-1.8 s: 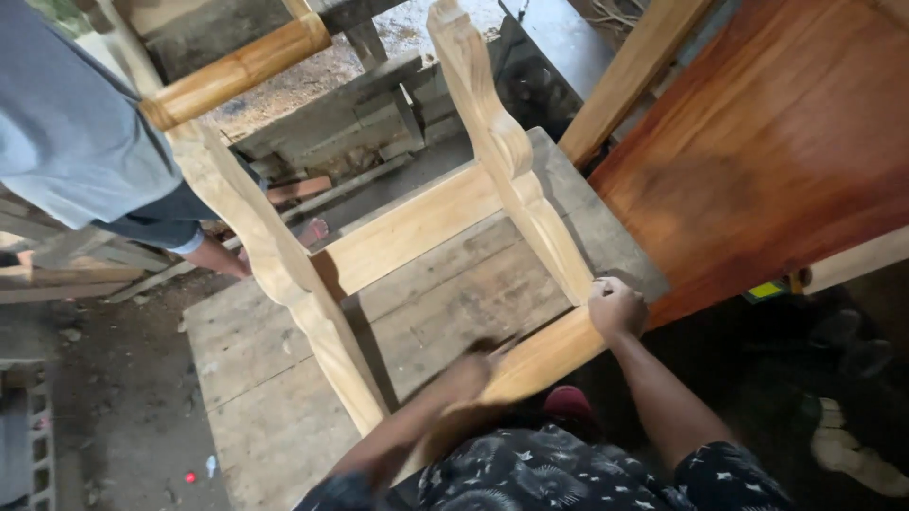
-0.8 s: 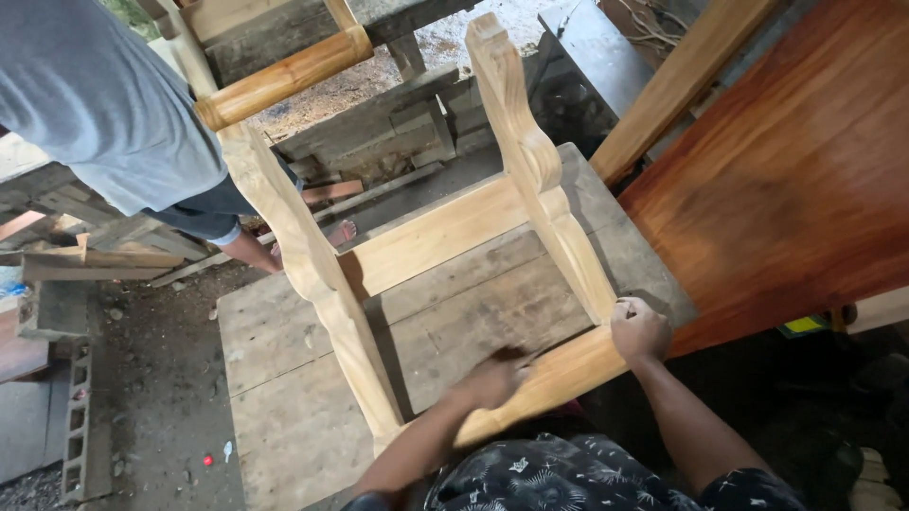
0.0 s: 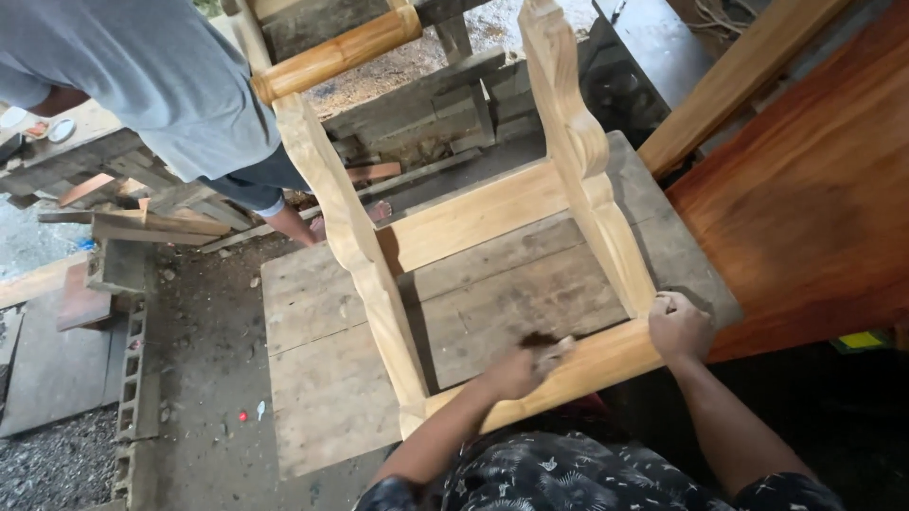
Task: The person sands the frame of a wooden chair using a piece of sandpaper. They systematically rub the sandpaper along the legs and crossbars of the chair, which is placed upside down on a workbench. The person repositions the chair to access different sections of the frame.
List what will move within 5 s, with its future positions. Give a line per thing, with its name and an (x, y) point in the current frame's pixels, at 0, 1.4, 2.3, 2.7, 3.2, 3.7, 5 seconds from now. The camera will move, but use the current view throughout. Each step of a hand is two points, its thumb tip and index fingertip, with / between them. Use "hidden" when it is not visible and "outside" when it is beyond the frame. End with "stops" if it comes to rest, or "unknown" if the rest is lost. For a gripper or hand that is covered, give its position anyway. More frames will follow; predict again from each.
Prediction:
piece of sandpaper: (551, 355) (575, 363) (500, 374) (586, 356) (504, 393) (586, 374) (619, 343)
left hand: (543, 365)/(545, 353) (580, 397)/(599, 377) (501, 393)/(513, 381) (580, 376)/(604, 359) (499, 420)/(525, 416) (579, 390)/(592, 381) (445, 367)/(430, 340)
right hand: (664, 299)/(659, 296) (668, 298)/(665, 293) (663, 294)/(661, 296) (665, 290)/(662, 299) (668, 292)/(662, 302) (671, 296)/(662, 309) (608, 363)/(606, 328)

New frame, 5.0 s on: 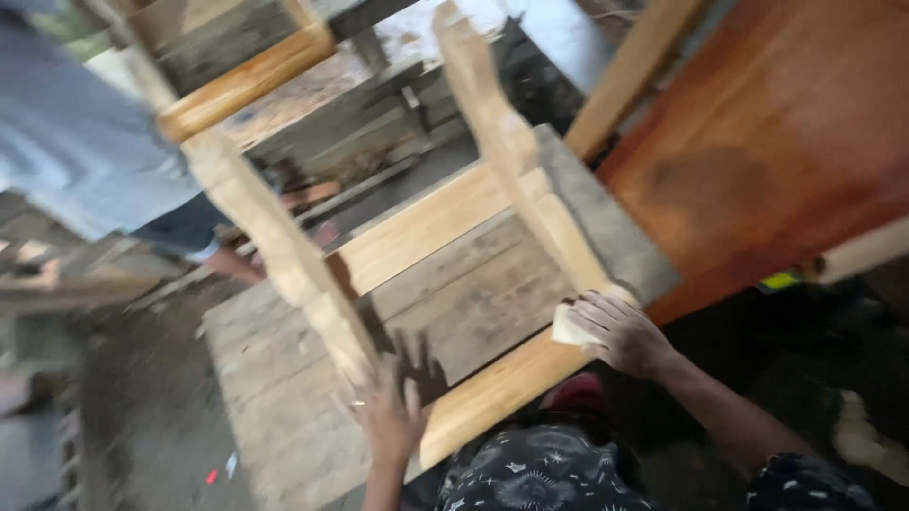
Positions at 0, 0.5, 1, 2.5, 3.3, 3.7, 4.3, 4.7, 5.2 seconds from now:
light wooden chair frame: (423, 238) (426, 235) (438, 241) (467, 347) (463, 374) (502, 362) (483, 317) (477, 295) (460, 278)
piece of sandpaper: (579, 324) (519, 366) (448, 416) (519, 358) (607, 310) (591, 319) (540, 383) (533, 387) (530, 374)
left hand: (418, 381)/(398, 357) (377, 345)/(367, 369) (388, 366)/(354, 381) (373, 353)/(358, 372) (563, 373)/(549, 369) (495, 429)/(473, 379) (401, 430)/(401, 432) (402, 435)/(391, 424) (398, 432)/(395, 437)
right hand: (572, 344)/(564, 312) (514, 389)/(494, 374) (444, 443)/(423, 425) (508, 396)/(495, 370) (588, 313)/(595, 288) (601, 334)/(593, 309) (551, 388)/(539, 375) (543, 394)/(532, 374) (538, 389)/(526, 375)

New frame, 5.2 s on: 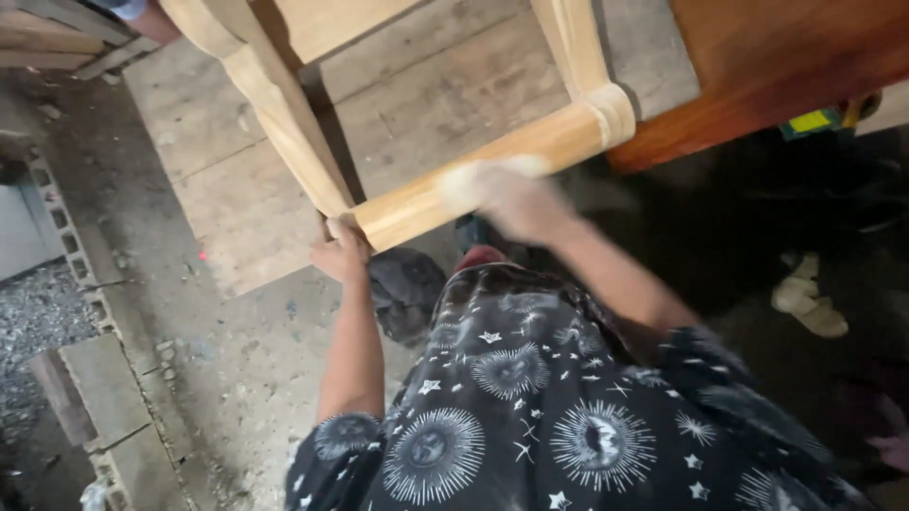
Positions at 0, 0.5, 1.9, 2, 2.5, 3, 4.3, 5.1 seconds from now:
light wooden chair frame: (419, 50) (398, 19) (388, 6) (386, 2) outside (389, 4) (388, 9) outside
piece of sandpaper: (483, 180) (461, 193) (485, 174) (444, 212) (452, 200) (471, 187) (614, 128) (500, 173)
left hand: (335, 220)/(335, 226) (325, 219)/(334, 226) (331, 233)/(334, 217) (330, 233)/(333, 216) (328, 233)/(329, 218) (326, 237)/(330, 220) (333, 218)/(325, 220) (303, 168)/(286, 170)
right hand: (488, 197)/(479, 181) (470, 208)/(455, 199) (485, 199)/(473, 179) (451, 227)/(432, 209) (454, 225)/(437, 208) (477, 209)/(462, 193) (567, 144)/(569, 126) (482, 224)/(472, 173)

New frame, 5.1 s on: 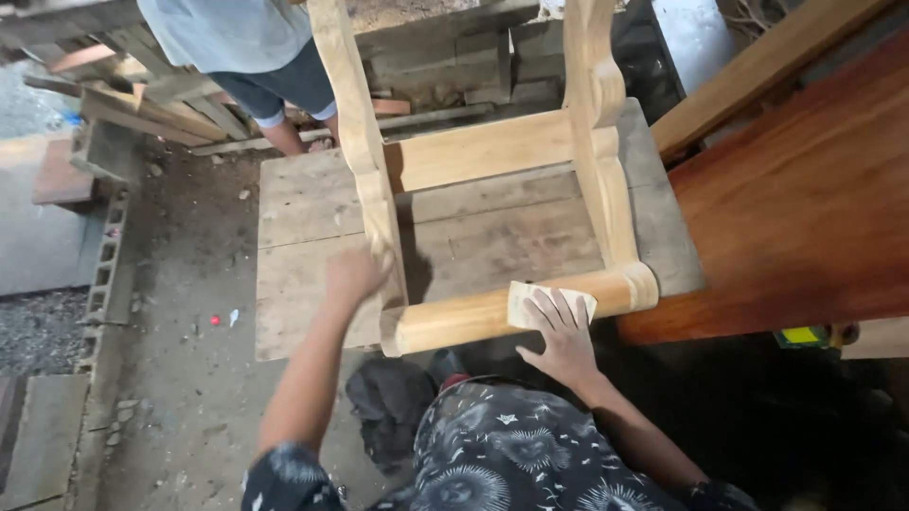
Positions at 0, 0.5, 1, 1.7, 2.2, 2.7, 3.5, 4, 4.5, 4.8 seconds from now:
light wooden chair frame: (483, 163) (480, 147) (466, 142) (453, 148) (431, 140) (393, 158) (399, 186) (418, 174) (445, 165) (437, 178)
piece of sandpaper: (547, 305) (491, 301) (479, 283) (517, 281) (543, 238) (541, 259) (574, 206) (602, 143) (438, 252) (446, 285)
left hand: (394, 262)/(375, 261) (353, 66)/(364, 56) (330, 66)/(354, 57) (301, 122)/(322, 87) (275, 158)/(277, 127) (297, 256)/(281, 209) (332, 314)/(299, 299) (429, 301)/(408, 277) (496, 310)/(475, 282) (381, 276)/(361, 271)
right hand: (522, 344)/(525, 300) (480, 321)/(473, 304) (456, 315)/(458, 281) (531, 311)/(506, 274) (555, 254)/(525, 228) (538, 280)/(521, 259) (582, 219)/(573, 198) (601, 165)/(593, 148) (452, 237)/(451, 233) (453, 274)/(460, 281)

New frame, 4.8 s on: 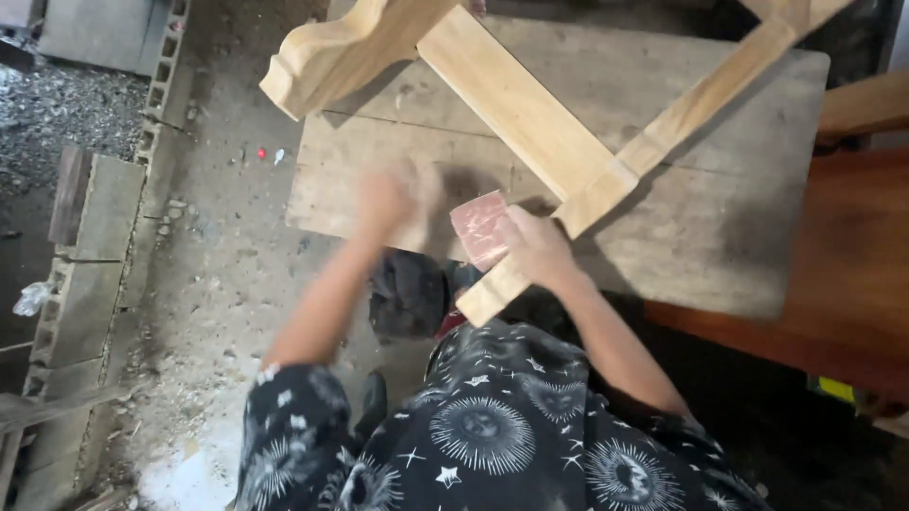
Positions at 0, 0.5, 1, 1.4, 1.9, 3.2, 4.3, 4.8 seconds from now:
light wooden chair frame: (518, 102) (522, 143) (535, 152) (516, 150) (506, 163) (519, 162) (499, 144) (540, 164)
piece of sandpaper: (484, 230) (579, 271) (635, 169) (580, 174) (587, 180) (487, 161) (501, 159) (458, 157)
left hand: (420, 194)/(401, 180) (353, 196)/(316, 160) (443, 317)/(418, 268) (432, 323)/(427, 280) (401, 333)/(396, 298) (405, 149)/(382, 142) (414, 129)/(393, 123) (482, 179)/(464, 149)
right hand: (495, 223)/(501, 229) (589, 258)/(594, 261) (648, 186)/(656, 199) (566, 195)/(572, 166) (602, 206)/(600, 167) (489, 190)/(470, 167) (495, 197)/(488, 167) (649, 95)/(681, 107)

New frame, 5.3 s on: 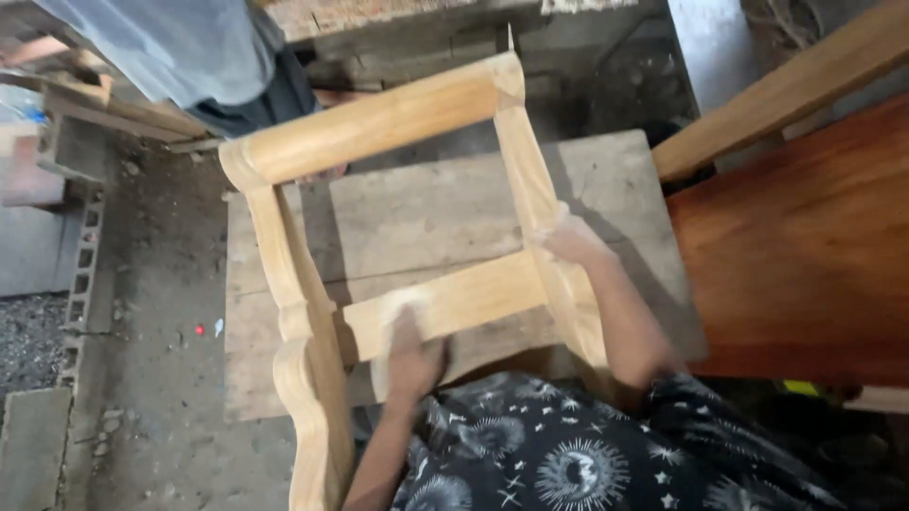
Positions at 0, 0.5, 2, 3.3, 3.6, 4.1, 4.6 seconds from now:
piece of sandpaper: (406, 309) (485, 292) (433, 306) (463, 294) (415, 307) (422, 309) (516, 282)
left hand: (446, 338)/(414, 311) (530, 322)/(507, 282) (464, 340)/(449, 303) (507, 324)/(467, 300) (469, 313)/(421, 308) (468, 334)/(430, 309) (549, 328)/(520, 275)
right hand: (538, 243)/(536, 226) (526, 240)/(555, 215) (536, 231)/(557, 213) (536, 234)/(561, 205) (539, 236)/(564, 206) (531, 231)/(555, 208) (531, 230)/(555, 206)

